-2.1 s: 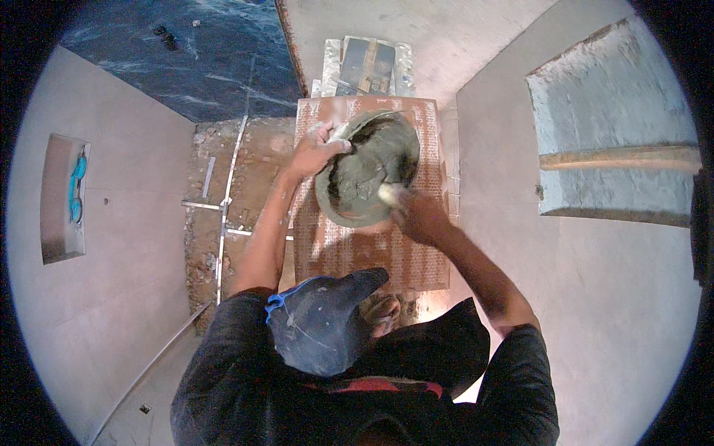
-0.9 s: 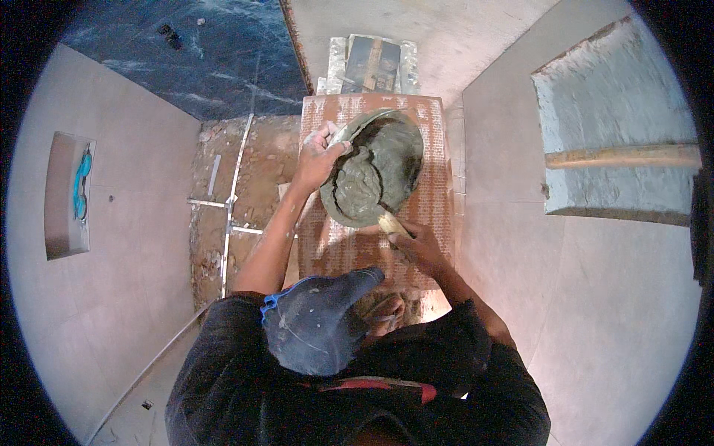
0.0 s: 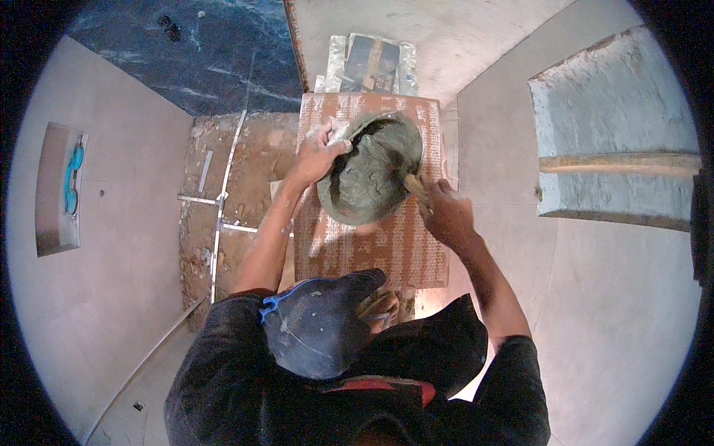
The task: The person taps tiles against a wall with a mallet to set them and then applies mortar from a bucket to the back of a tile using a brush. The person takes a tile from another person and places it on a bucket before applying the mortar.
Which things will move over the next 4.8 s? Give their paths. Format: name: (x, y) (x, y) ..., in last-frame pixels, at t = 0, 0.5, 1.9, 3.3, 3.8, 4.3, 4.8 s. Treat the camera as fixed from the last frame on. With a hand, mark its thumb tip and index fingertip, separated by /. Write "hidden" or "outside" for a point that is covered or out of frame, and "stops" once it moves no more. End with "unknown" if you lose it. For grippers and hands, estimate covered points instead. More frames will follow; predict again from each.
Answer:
mortar bucket: (369, 167) (378, 171) (342, 145) stops
trowel with wooden handle: (409, 181) (427, 187) (407, 244) (368, 206) (419, 236) (389, 127) (378, 161)
left hand: (350, 145)/(350, 132) (365, 152)/(362, 135) (322, 129)/(323, 115) (322, 127)/(318, 121) (306, 117)/(303, 115) (331, 121)/(328, 111) (321, 118)/(324, 108)
right hand: (422, 210)/(421, 177) (443, 209)/(431, 182) (424, 276)/(423, 250) (385, 234)/(382, 215) (438, 258)/(436, 234) (406, 148)/(398, 136) (387, 179)/(391, 166)

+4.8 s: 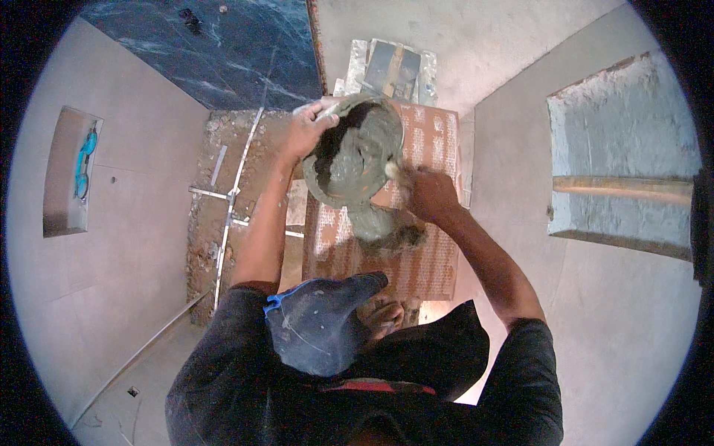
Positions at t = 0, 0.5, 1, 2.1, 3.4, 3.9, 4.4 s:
trowel with wooden handle: (392, 167) (395, 170) (403, 176) (356, 192) (399, 149) (380, 160) (382, 150)
left hand: (337, 120)/(340, 111) (351, 129)/(353, 119) (355, 133)/(358, 122) (333, 124)/(337, 113) (327, 117)/(332, 106) (324, 114)/(328, 103) (338, 120)/(343, 111)
right hand: (399, 186)/(404, 174) (407, 193)/(404, 169) (412, 199)/(416, 184) (366, 213)/(365, 198) (413, 171)/(411, 148) (401, 178)/(392, 159) (399, 166)/(387, 147)

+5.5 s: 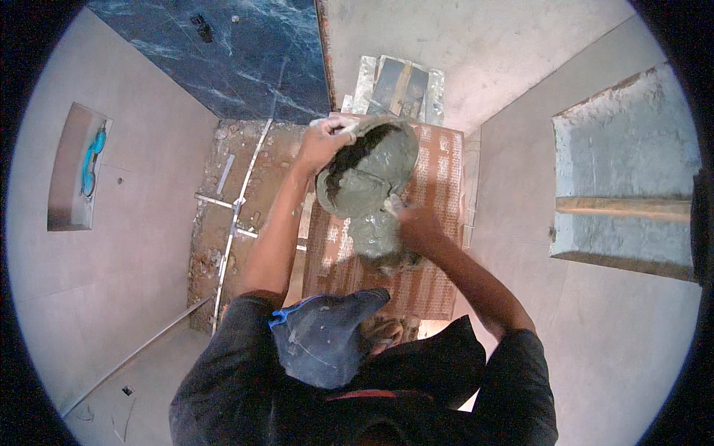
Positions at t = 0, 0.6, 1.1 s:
trowel with wooden handle: (392, 202) (396, 190) (374, 196)
right hand: (400, 219)/(397, 204) (399, 207)/(405, 190) (382, 215)/(377, 204)

